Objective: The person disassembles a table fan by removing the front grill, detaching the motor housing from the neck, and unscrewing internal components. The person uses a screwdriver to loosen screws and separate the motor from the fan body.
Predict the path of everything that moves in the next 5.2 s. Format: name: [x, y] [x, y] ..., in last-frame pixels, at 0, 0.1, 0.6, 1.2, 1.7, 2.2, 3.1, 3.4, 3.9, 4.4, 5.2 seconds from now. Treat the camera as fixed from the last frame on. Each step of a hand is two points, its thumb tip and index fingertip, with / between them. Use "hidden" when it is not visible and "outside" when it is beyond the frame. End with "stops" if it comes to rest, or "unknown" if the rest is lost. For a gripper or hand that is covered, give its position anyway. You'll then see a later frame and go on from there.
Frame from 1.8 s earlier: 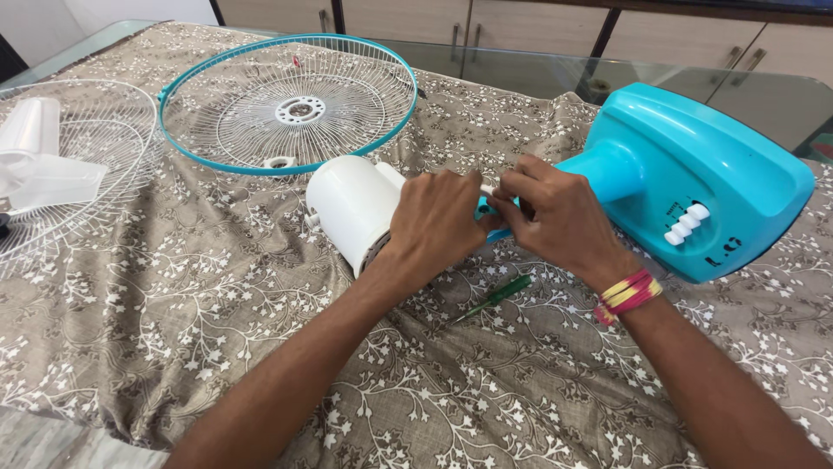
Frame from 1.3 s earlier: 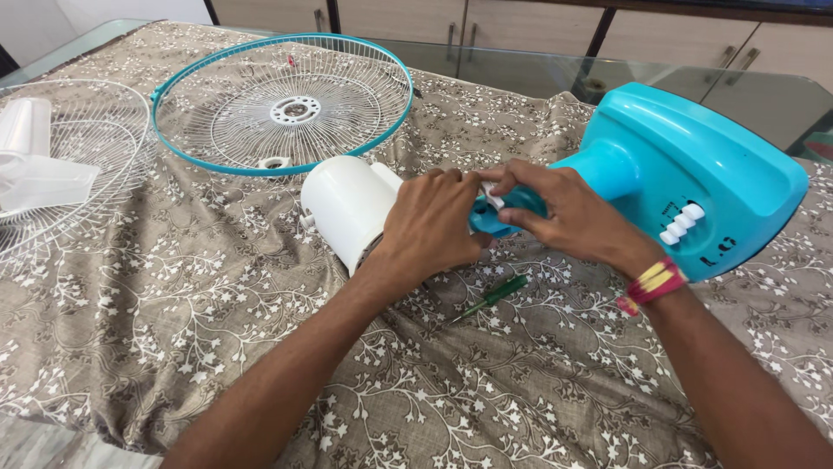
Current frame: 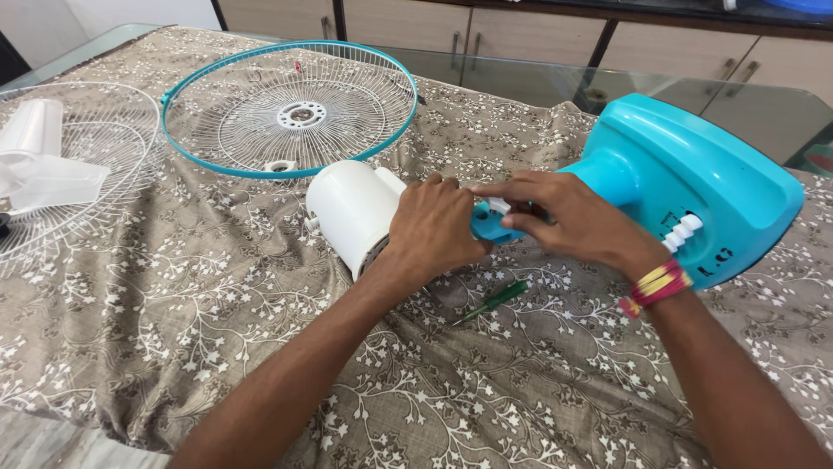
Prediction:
turquoise table fan body with white motor: [599, 182] [598, 182] [595, 184] [596, 184] [594, 189] [598, 188] [594, 192] [596, 193] [602, 189] [587, 181] [572, 169]
left hand: [484, 248]/[454, 220] [484, 247]/[453, 223] [482, 246]/[453, 227] [479, 243]/[455, 221] [489, 250]/[460, 202] [486, 246]/[456, 179] [477, 268]/[449, 209] [480, 268]/[449, 204] [475, 260]/[449, 208] [466, 256]/[446, 189] [478, 259]/[443, 192]
right hand: [501, 228]/[470, 187] [504, 220]/[469, 185] [504, 215]/[482, 190] [478, 202]/[497, 204] [510, 224]/[478, 197] [487, 214]/[515, 196] [512, 229]/[467, 199] [509, 223]/[473, 199] [479, 221]/[509, 203] [501, 215]/[513, 182] [499, 217]/[477, 204]

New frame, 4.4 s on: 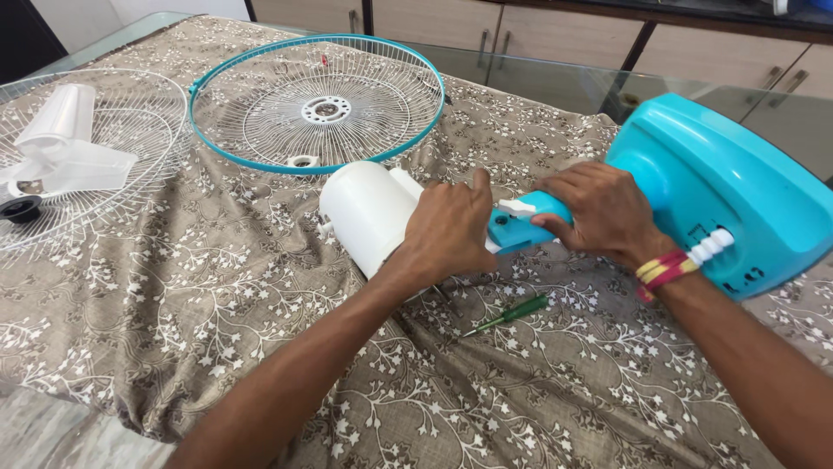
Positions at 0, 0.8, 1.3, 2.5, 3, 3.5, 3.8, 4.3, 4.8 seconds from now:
turquoise table fan body with white motor: [622, 190] [606, 177] [622, 183] [621, 187] [620, 186] [619, 188] [620, 187] [615, 185] [624, 185]
right hand: [527, 221]/[541, 187] [525, 223]/[502, 209] [507, 178]/[525, 177] [505, 205]/[542, 197] [505, 226]/[543, 213] [520, 199]/[482, 188] [507, 222]/[512, 196] [540, 272]/[503, 181] [567, 241]/[523, 193]

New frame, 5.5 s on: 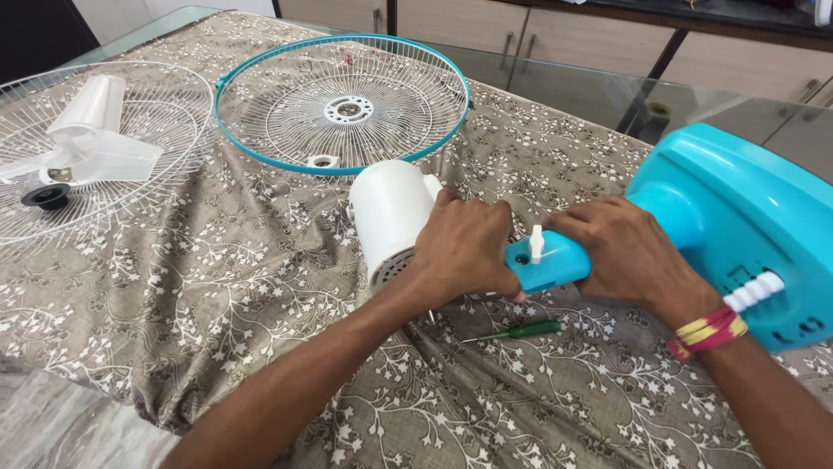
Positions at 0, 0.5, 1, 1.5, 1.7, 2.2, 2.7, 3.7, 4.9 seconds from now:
turquoise table fan body with white motor: [653, 221] [667, 240] [669, 243] [663, 237] stops
left hand: [516, 299]/[491, 242] [524, 312]/[500, 242] [523, 299]/[506, 238] [519, 298]/[500, 237] [516, 274]/[497, 204] [515, 253]/[490, 211] [489, 243]/[496, 208] [487, 239]/[493, 210] [486, 238]/[487, 215]
right hand: [571, 274]/[543, 226] [563, 292]/[550, 227] [541, 248]/[571, 244] [558, 247]/[517, 233] [549, 255]/[514, 236] [522, 248]/[531, 218] [548, 271]/[517, 232] [538, 262]/[512, 236] [543, 271]/[520, 233]

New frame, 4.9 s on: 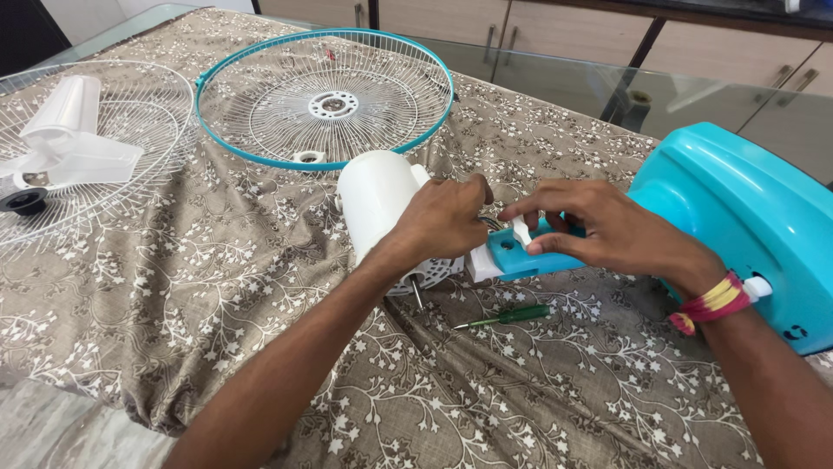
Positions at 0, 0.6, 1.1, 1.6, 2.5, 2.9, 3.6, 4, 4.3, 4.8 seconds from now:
right hand: [528, 257]/[504, 220] [498, 223]/[534, 238] [527, 259]/[502, 226] [506, 248]/[522, 217] [527, 268]/[499, 222] [521, 270]/[519, 228] [500, 227]/[540, 244] [537, 284]/[500, 207] [529, 268]/[503, 226] [506, 262]/[539, 231]

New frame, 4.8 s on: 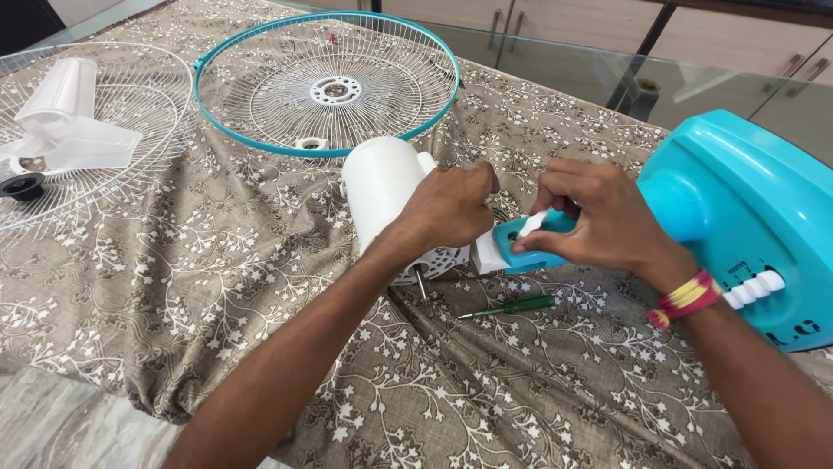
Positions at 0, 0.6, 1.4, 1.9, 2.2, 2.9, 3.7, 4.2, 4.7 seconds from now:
turquoise table fan body with white motor: [656, 214] [654, 213] [640, 212] [656, 220] [653, 220] [648, 221] [639, 221] [644, 210] [640, 202]
green screwdriver: [510, 307] [510, 307] [501, 306] [566, 212] [553, 204] [539, 192] [579, 153] hidden hidden
left hand: [480, 212]/[485, 189] [476, 213]/[480, 194] [506, 255]/[494, 210] [508, 283]/[482, 209] [508, 287]/[477, 224] [494, 280]/[474, 224] [466, 167]/[464, 150] [413, 141]/[414, 134] [398, 138]/[401, 142]
right hand: [515, 250]/[550, 218] [513, 212]/[554, 237] [543, 320]/[513, 293] [584, 218]/[575, 187] [562, 207]/[548, 181] [543, 193]/[530, 179] [567, 111]/[564, 116] [532, 297]/[510, 226] [536, 262]/[520, 217]

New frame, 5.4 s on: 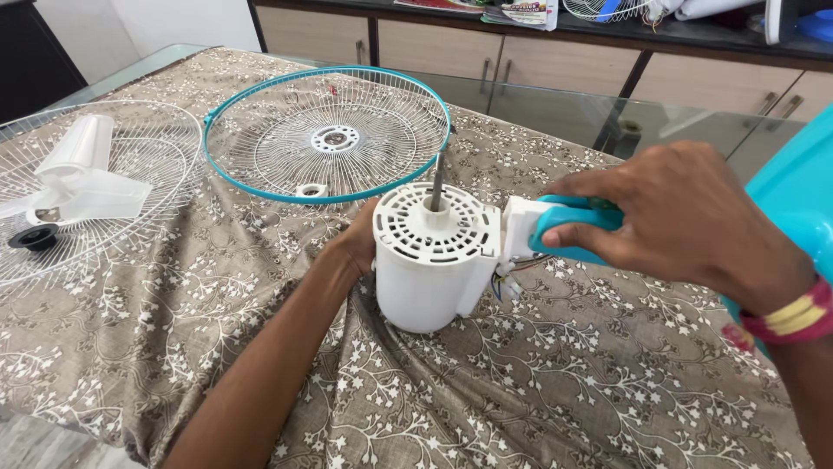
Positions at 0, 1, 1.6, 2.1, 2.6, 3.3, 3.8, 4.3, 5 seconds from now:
turquoise table fan body with white motor: [690, 234] [683, 221] [681, 218] [668, 200] [664, 212] [666, 203] [667, 211] [668, 198] [637, 202]
green screwdriver: [601, 203] hidden hidden hidden hidden [607, 190] [662, 184] [618, 215] [565, 252]
left hand: [402, 192]/[432, 200] [377, 203]/[401, 200] [371, 205]/[397, 197] [368, 206]/[395, 197] [371, 199]/[396, 191] [377, 205]/[412, 202] [373, 198]/[415, 194] [371, 192]/[404, 189] [378, 197]/[412, 195]
right hand: [549, 247]/[554, 191] [519, 249]/[516, 184] [522, 252]/[510, 181] [520, 242]/[509, 188] [524, 245]/[520, 168] [547, 248]/[546, 139] [591, 199]/[594, 156] [553, 241]/[551, 155] [523, 230]/[538, 190]

